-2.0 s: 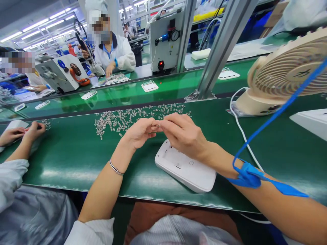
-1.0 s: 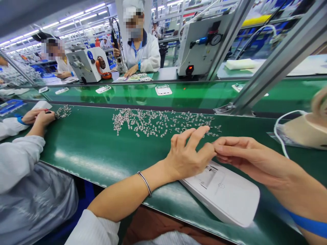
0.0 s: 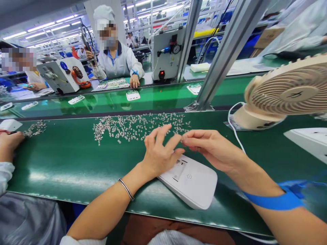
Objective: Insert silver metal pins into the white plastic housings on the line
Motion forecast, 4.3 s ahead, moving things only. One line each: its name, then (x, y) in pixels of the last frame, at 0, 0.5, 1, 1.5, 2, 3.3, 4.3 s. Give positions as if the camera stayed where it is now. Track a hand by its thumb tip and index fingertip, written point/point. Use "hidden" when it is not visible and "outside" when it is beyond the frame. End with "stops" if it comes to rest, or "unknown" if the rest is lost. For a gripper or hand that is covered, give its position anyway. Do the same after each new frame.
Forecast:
small silver metal pin: (181, 140) (174, 143) (168, 145) (163, 136) (169, 136) hidden hidden
left hand: (179, 143)/(177, 136) (179, 147)/(182, 145) (168, 144)/(162, 148) (163, 133)/(162, 141) (169, 136)/(168, 140) (162, 131)/(159, 141) (151, 133)/(150, 133)
right hand: (182, 141)/(185, 142) (181, 148)/(185, 150) (172, 144)/(166, 147) (168, 138)/(162, 144) (168, 135)/(170, 139) (169, 136)/(173, 144) (162, 127)/(160, 129)

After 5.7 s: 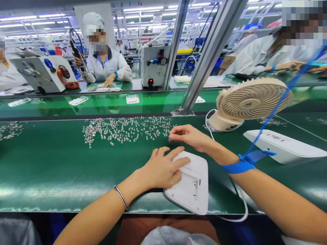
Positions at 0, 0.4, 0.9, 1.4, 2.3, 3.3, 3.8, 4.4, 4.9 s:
white plastic housing: (188, 182) (173, 150) (170, 158) (170, 158) (173, 157) (74, 179) (31, 179) stops
white plastic housing: (284, 146) (284, 146) (284, 146) (284, 146) (284, 146) (281, 143) (200, 190) (158, 187) (173, 183)
left hand: (178, 170)/(186, 159) (171, 155)/(165, 154) (182, 169)/(174, 163) (186, 175)/(181, 160) (183, 171)/(179, 159) (95, 187)/(88, 170) (169, 208)/(162, 179) (173, 209)/(164, 182) (183, 197)/(178, 176)
right hand: (167, 138)/(172, 139) (188, 145)/(193, 147) (180, 148)/(178, 153) (178, 147)/(177, 153) (186, 153)/(177, 153) (258, 145)/(285, 140) (205, 216)/(191, 174) (178, 129)/(175, 132) (184, 128)/(177, 129)

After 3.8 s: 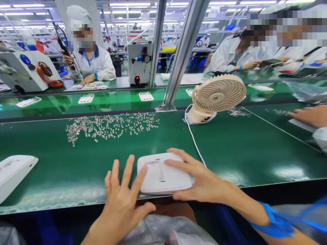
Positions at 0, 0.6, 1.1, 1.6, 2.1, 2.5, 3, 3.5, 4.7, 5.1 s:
white plastic housing: (163, 173) (135, 175) (146, 170) (145, 171) (144, 171) (144, 172) (145, 170) (145, 169) (31, 186) (31, 186)
white plastic housing: hidden hidden (220, 144) (220, 144) (220, 144) (220, 144) (220, 144) (220, 144) (218, 143) (141, 170)
left hand: (146, 194)/(140, 170) (151, 196)/(143, 172) (161, 184)/(155, 166) (163, 174)/(153, 163) (165, 172)/(155, 164) (166, 174)/(156, 162) (165, 172)/(157, 159) (166, 171)/(157, 160) (140, 178)/(133, 157) (153, 184)/(140, 182)
right hand: (175, 196)/(165, 162) (160, 124)/(158, 127) (165, 123)/(160, 124) (231, 136)/(218, 139) (151, 144)/(151, 148) (151, 152)/(153, 159) (155, 153)/(154, 157) (159, 155)/(152, 159) (211, 151)/(212, 136) (166, 159)/(160, 143)

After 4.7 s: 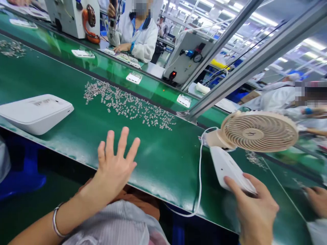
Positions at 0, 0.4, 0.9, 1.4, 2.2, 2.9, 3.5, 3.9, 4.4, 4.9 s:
white plastic housing: (231, 171) (142, 156) (134, 154) (147, 152) (140, 150) (139, 149) (138, 151) (67, 122) (32, 102) (32, 102)
white plastic housing: hidden hidden hidden (228, 175) (228, 175) (228, 175) (228, 175) (228, 175) (170, 174) (141, 160)
left hand: (135, 162)/(139, 140) (145, 173)/(134, 166) (154, 178)/(158, 160) (161, 167)/(159, 153) (161, 170)/(157, 154) (161, 168)/(158, 154) (161, 169)/(156, 154) (110, 136)/(102, 120) (155, 185)/(155, 165) (157, 182)/(156, 159)
right hand: (216, 175)/(225, 162) (169, 158)/(169, 142) (172, 129)/(169, 130) (169, 134)/(166, 136) (158, 144)/(156, 149) (161, 151)/(154, 148) (161, 147)/(157, 145) (208, 154)/(229, 152) (175, 195)/(178, 159) (175, 123)/(173, 124)

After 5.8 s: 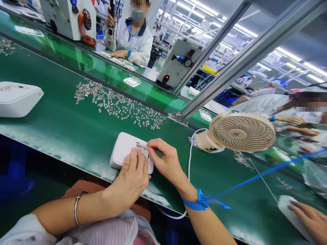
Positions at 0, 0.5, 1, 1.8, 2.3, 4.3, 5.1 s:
white plastic housing: (131, 152) (130, 152) (132, 153) (130, 151) (38, 100) stops
white plastic housing: (297, 216) (297, 216) (297, 216) (297, 216) (222, 176) (135, 150) (144, 150)
left hand: (149, 171)/(145, 153) (148, 172)/(148, 155) (150, 171)/(148, 155) (144, 164)/(140, 150) (107, 138)/(99, 115) (150, 170)/(151, 155) (161, 168)/(161, 154)
right hand: (150, 147)/(147, 150) (149, 147)/(144, 151) (153, 151)/(145, 151) (162, 145)/(159, 140) (217, 177)/(232, 174) (261, 201)/(254, 186) (167, 147)/(163, 151)

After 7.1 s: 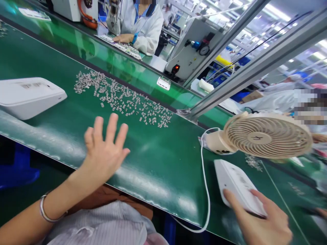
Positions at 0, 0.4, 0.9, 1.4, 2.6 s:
white plastic housing: (238, 188) (136, 148) (142, 150) (136, 148) (135, 145)
left hand: (127, 149)/(126, 126) (131, 163)/(121, 154) (162, 174)/(162, 152) (158, 170)/(150, 153) (160, 170)/(153, 152)
right hand: (224, 192)/(244, 181) (165, 145)/(168, 134) (168, 126)/(166, 128) (167, 134)/(164, 137) (153, 145)/(152, 151)

